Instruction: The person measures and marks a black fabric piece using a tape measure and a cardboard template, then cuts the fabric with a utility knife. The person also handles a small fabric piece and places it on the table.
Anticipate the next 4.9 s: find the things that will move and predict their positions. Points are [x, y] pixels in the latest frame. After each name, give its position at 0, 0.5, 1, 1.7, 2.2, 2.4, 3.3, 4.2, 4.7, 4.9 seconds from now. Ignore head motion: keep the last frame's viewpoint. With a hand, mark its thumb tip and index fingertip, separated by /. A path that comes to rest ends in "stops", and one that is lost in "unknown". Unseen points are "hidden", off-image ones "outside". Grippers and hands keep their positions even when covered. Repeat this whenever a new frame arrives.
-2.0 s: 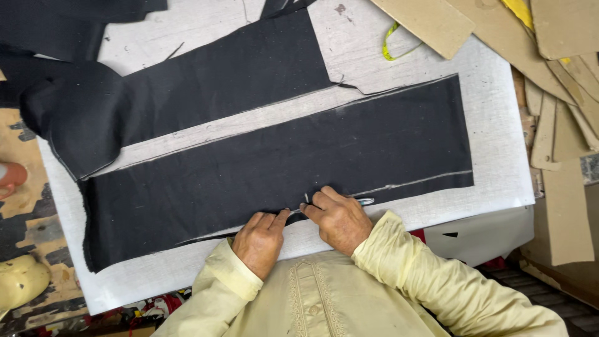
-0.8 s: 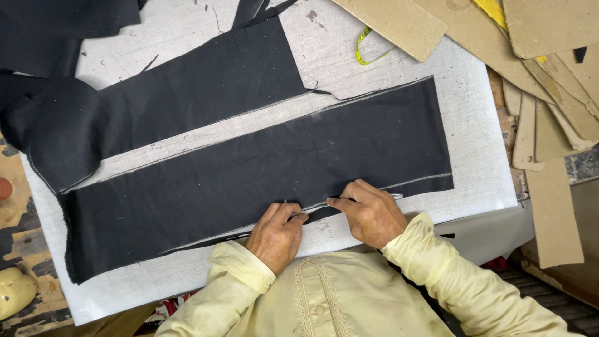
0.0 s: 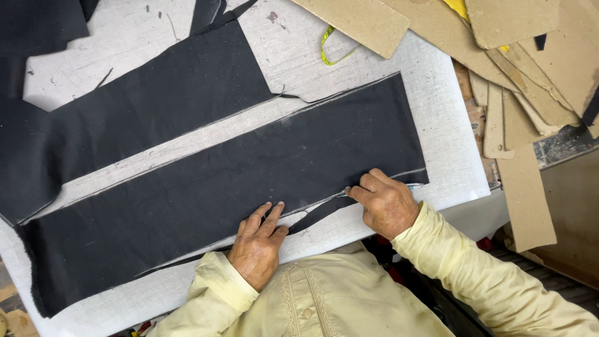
teal utility knife: [408, 186] [426, 174] [436, 157] [399, 185] [435, 183] [433, 185] [453, 169] [432, 180] [433, 180] [450, 176]
left hand: [272, 242]/[282, 227] [273, 245]/[284, 234] [311, 236]/[314, 213] [330, 219]/[343, 204] [331, 226]/[345, 208] [331, 227]/[344, 210] [331, 225]/[353, 201] [330, 224]/[349, 205] [327, 224]/[343, 204] [326, 223]/[341, 202]
right hand: [373, 197]/[349, 187] [393, 190]/[370, 181] [420, 164]/[434, 140] [411, 189]/[401, 170] [418, 191]/[421, 164] [416, 196]/[418, 165] [433, 170]/[451, 155] [389, 193]/[368, 189] [389, 192]/[371, 185] [405, 189]/[384, 179]

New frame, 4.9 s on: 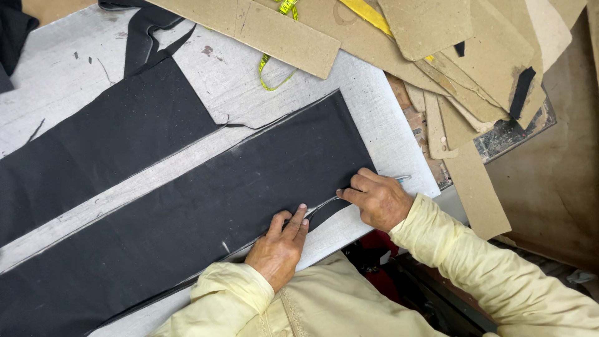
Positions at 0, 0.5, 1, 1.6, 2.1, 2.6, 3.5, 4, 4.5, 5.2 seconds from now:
teal utility knife: [398, 180] [411, 169] [434, 157] [343, 196] [261, 231] [242, 221] hidden hidden [293, 164] [208, 265]
thin black fabric strip: [316, 219] [316, 219] [316, 219] [307, 244] [177, 323] outside outside stops
left hand: [289, 242]/[302, 219] [287, 243]/[302, 221] [285, 247]/[301, 226] [261, 272]/[281, 255] outside outside outside outside outside outside/[97, 324]
right hand: [360, 197]/[339, 191] [377, 192]/[354, 183] [399, 178]/[378, 171] [415, 172]/[392, 166] [265, 232]/[254, 221] [244, 225]/[241, 217] unknown

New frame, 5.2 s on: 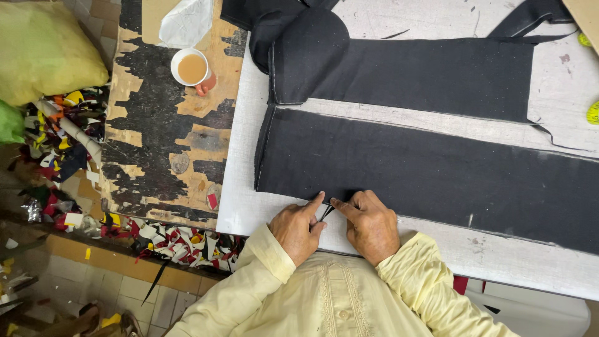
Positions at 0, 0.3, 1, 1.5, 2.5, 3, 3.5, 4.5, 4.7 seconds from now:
teal utility knife: [461, 215] [404, 226] [398, 226] [393, 226] [317, 114] [315, 109] [400, 150] outside outside
thin black fabric strip: [326, 213] [324, 213] [314, 217] [300, 235] hidden hidden hidden hidden hidden
left hand: [322, 228]/[321, 195] [317, 228]/[322, 194] [306, 236]/[319, 194] [287, 240]/[315, 194] [276, 142]/[265, 115] [277, 144]/[264, 111] [286, 144]/[266, 121] [276, 134]/[262, 133] [280, 135]/[266, 139]
right hand: [354, 213]/[333, 199] [361, 218]/[342, 199] [351, 217]/[329, 200] [355, 215]/[336, 201] [284, 114]/[273, 101] [282, 114]/[272, 102] [397, 158]/[402, 143] outside outside

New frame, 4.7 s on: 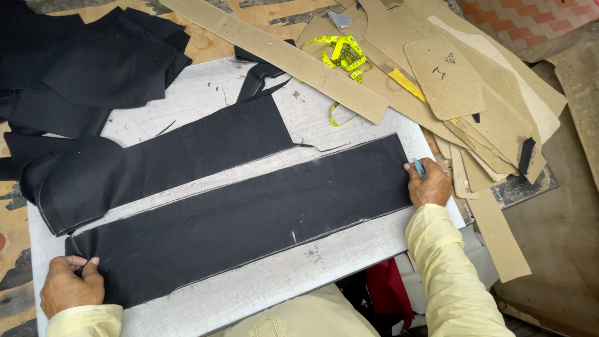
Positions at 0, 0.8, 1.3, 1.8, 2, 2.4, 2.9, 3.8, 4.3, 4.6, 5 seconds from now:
teal utility knife: [418, 168] [414, 173] [409, 173] [426, 172] [425, 172] [418, 175] [424, 135] stops
yellow tape measure: [344, 56] [344, 56] [344, 56] [344, 56] [344, 56] [344, 56] [344, 56] [324, 49] [293, 170] [308, 198] [298, 195]
long straight cardboard template: [271, 49] [271, 49] [271, 49] [271, 49] [271, 49] [271, 49] [274, 51] [245, 65] stops
left hand: [95, 258]/[80, 270] [95, 254]/[74, 259] [80, 252]/[70, 260] [68, 258]/[65, 266] [82, 260]/[77, 266] [85, 261]/[81, 265] [179, 263]/[145, 243] [180, 258]/[139, 241] [256, 271]/[257, 244] [239, 258]/[242, 247] [184, 224]/[184, 217]
right hand: [407, 166]/[417, 166] [400, 169]/[414, 169] [399, 167]/[412, 169] [410, 163]/[422, 174] [411, 165]/[422, 173] [406, 169]/[419, 172] [362, 130]/[389, 95] [317, 47]/[319, 45] [261, 261]/[254, 255] [316, 228]/[315, 221] [361, 179]/[368, 176]

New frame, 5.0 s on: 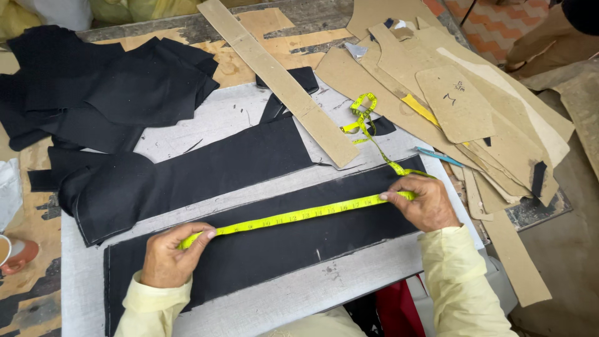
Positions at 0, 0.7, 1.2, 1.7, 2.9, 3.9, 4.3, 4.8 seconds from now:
long rectangular black fabric panel: [281, 238] [281, 238] [281, 238] [281, 238] [281, 238] [281, 238] [281, 238] [255, 247]
yellow tape measure: [318, 212] [319, 209] [316, 221] [287, 236] [262, 243] [269, 243] stops
left hand: [213, 236]/[213, 229] [199, 240]/[203, 230] [193, 249]/[191, 244] [147, 279]/[155, 266] [103, 287]/[101, 281] [104, 294]/[106, 285] [122, 272]/[123, 265] unknown
right hand: [383, 197]/[389, 194] [382, 193]/[389, 192] [385, 198]/[394, 205] [351, 211]/[360, 212] [336, 220]/[343, 215] [337, 222]/[346, 217] [354, 210]/[368, 200] [377, 212]/[382, 207]

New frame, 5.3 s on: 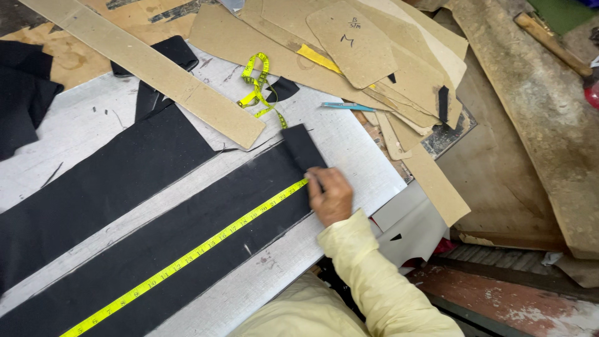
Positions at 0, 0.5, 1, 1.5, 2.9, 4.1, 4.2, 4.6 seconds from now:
long rectangular black fabric panel: [183, 262] [211, 230] stops
yellow tape measure: [201, 249] [217, 237] [214, 239] [213, 239] [210, 245] stops
left hand: [41, 307]/[39, 300] outside outside outside outside [218, 268]/[214, 248] stops
right hand: [312, 176]/[313, 172] [392, 154]/[379, 144] [394, 149]/[383, 145] unknown

